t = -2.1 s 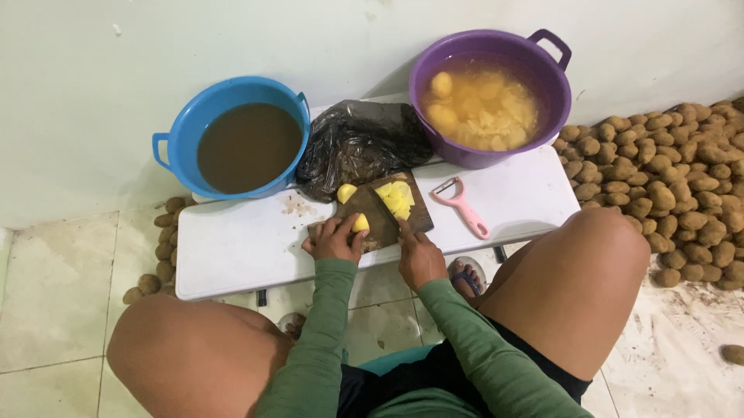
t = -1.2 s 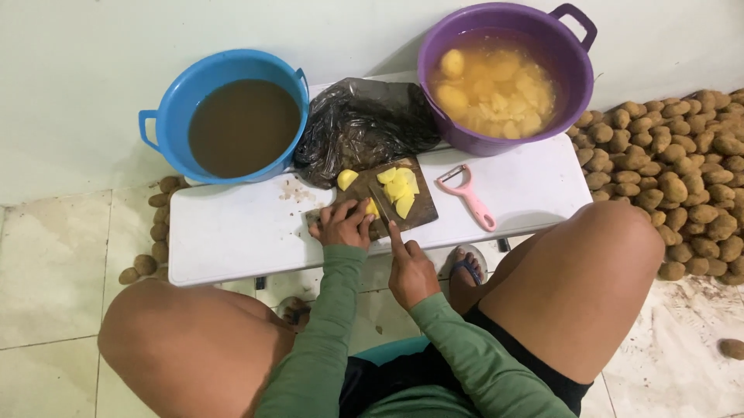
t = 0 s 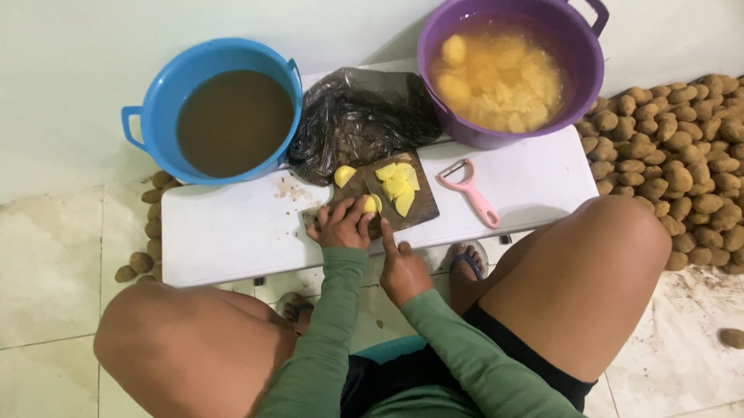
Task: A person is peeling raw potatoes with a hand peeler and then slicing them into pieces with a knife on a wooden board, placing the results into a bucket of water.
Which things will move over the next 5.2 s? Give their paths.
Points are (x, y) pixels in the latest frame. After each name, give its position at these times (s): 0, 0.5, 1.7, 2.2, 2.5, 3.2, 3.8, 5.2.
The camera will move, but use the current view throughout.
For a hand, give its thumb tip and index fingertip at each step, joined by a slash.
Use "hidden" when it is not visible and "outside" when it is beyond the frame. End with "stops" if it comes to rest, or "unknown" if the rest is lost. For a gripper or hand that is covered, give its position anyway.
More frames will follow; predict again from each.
kitchen knife: (381, 214) (386, 225) (388, 228) (384, 221) (384, 221) (386, 229) (383, 223) (381, 222)
right hand: (392, 261)/(386, 221) (400, 268)/(391, 229) (399, 276)/(393, 235) (396, 269)/(389, 230) (394, 267)/(389, 228) (399, 271)/(393, 233) (398, 269)/(390, 231) (395, 267)/(387, 231)

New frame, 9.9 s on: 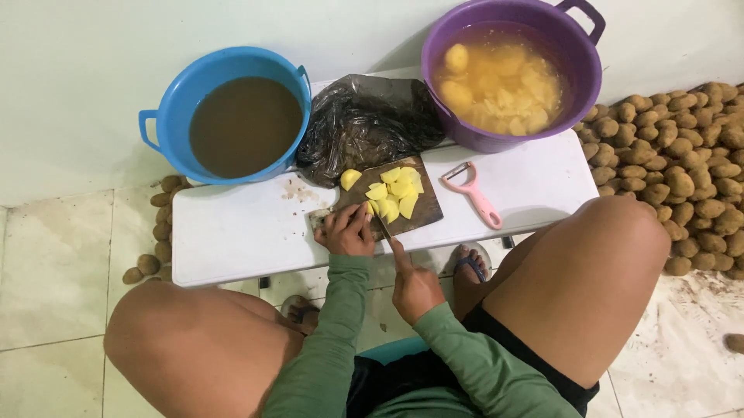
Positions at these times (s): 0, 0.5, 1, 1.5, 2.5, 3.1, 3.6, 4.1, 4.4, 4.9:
right hand: (403, 274)/(395, 237) (398, 270)/(390, 234) (392, 267)/(386, 230) (401, 272)/(394, 235) (387, 265)/(382, 228) (399, 274)/(390, 237) (395, 272)/(386, 235) (388, 265)/(381, 228) (397, 274)/(390, 237) (408, 259)/(398, 225)

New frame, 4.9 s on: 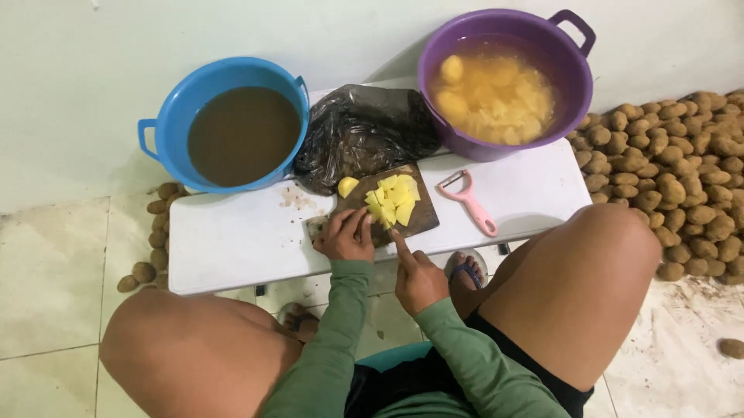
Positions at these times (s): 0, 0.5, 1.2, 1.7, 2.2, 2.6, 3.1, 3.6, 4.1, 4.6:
kitchen knife: (389, 226) (412, 247) (388, 233) (390, 227) (380, 224) stops
peeled potato piece: (346, 186) (346, 186) (347, 207) (356, 215) (364, 217) stops
left hand: (373, 219)/(366, 212) (375, 212)/(359, 201) (342, 220)/(347, 214) (352, 224)/(346, 208) (364, 221)/(360, 208) (360, 219)/(359, 199) stops
right hand: (404, 267)/(394, 233) (435, 296)/(424, 262) (401, 264)/(396, 234) (396, 254)/(394, 229) (395, 264)/(386, 231) (391, 267)/(382, 230) (385, 265)/(376, 228) (391, 271)/(382, 232) stops

